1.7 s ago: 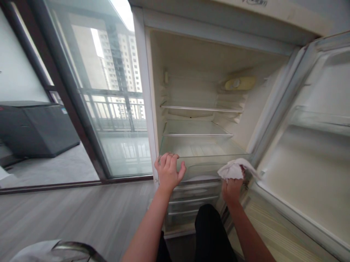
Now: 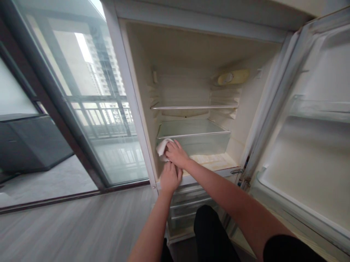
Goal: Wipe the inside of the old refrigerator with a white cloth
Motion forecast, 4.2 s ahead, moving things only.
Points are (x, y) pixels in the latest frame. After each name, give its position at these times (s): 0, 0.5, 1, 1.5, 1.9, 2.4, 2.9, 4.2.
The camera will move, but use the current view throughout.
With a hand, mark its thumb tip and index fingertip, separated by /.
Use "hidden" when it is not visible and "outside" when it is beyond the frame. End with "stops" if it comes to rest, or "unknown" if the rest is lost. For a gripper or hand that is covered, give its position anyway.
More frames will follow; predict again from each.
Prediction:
white cloth: (164, 148) (183, 156) (205, 151) (224, 139) (193, 140) (211, 143) (211, 169) (189, 172)
left hand: (180, 169)/(177, 166) (179, 170)/(175, 163) (180, 169)/(174, 161) (181, 169)/(174, 160) (181, 169)/(174, 161) (181, 169)/(175, 161) (181, 169)/(176, 164) (187, 182)/(183, 172)
right hand: (168, 156)/(166, 153) (190, 160)/(189, 160) (208, 156)/(207, 153) (225, 135)/(223, 134) (189, 143)/(189, 140) (209, 148)/(208, 144) (212, 169)/(211, 165) (191, 167)/(188, 164)

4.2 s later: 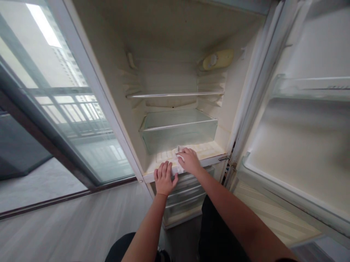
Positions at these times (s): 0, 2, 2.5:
white cloth: (178, 163) (215, 223) (258, 238)
left hand: (176, 173)/(171, 163) (175, 174)/(170, 162) (249, 211)/(247, 194)
right hand: (179, 158)/(176, 155) (223, 220)/(214, 219) (264, 231)/(255, 227)

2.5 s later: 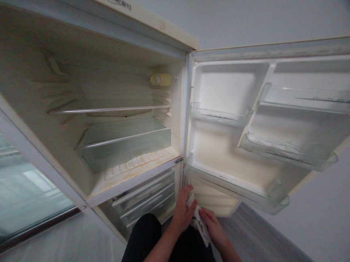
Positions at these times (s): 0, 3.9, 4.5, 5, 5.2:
white cloth: (198, 217) (193, 178) (234, 193) (247, 197) (245, 198)
right hand: (201, 210)/(198, 210) (190, 162)/(186, 172) (226, 178)/(224, 185) (247, 199)/(252, 195) (243, 199)/(245, 193)

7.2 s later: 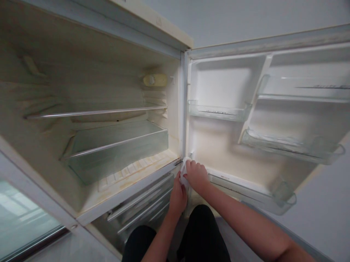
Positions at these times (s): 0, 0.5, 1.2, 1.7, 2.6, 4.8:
white cloth: (185, 172) (190, 166) (205, 178) (238, 184) (278, 185) (263, 177)
refrigerator door with clear racks: (246, 127) (245, 125) (248, 126) (256, 129) (259, 128) (254, 127)
left hand: (182, 185)/(180, 173) (185, 182)/(184, 170) (197, 182)/(197, 173) (204, 187)/(205, 174) (205, 188)/(205, 175) (203, 184)/(202, 170)
right hand: (186, 174)/(189, 166) (189, 170)/(187, 166) (211, 180)/(206, 170) (245, 193)/(239, 177) (264, 196)/(280, 187) (280, 176)/(267, 169)

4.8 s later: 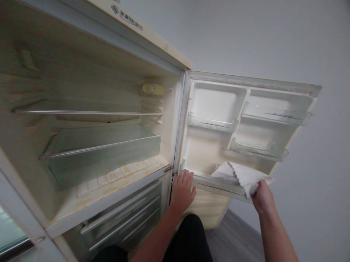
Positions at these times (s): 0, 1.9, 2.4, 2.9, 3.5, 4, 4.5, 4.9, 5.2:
white cloth: (242, 177) (186, 119) (188, 118) stops
right hand: (253, 175)/(245, 171) (187, 120)/(187, 113) (184, 119)/(192, 117) (185, 121)/(191, 118) (186, 121)/(193, 121) stops

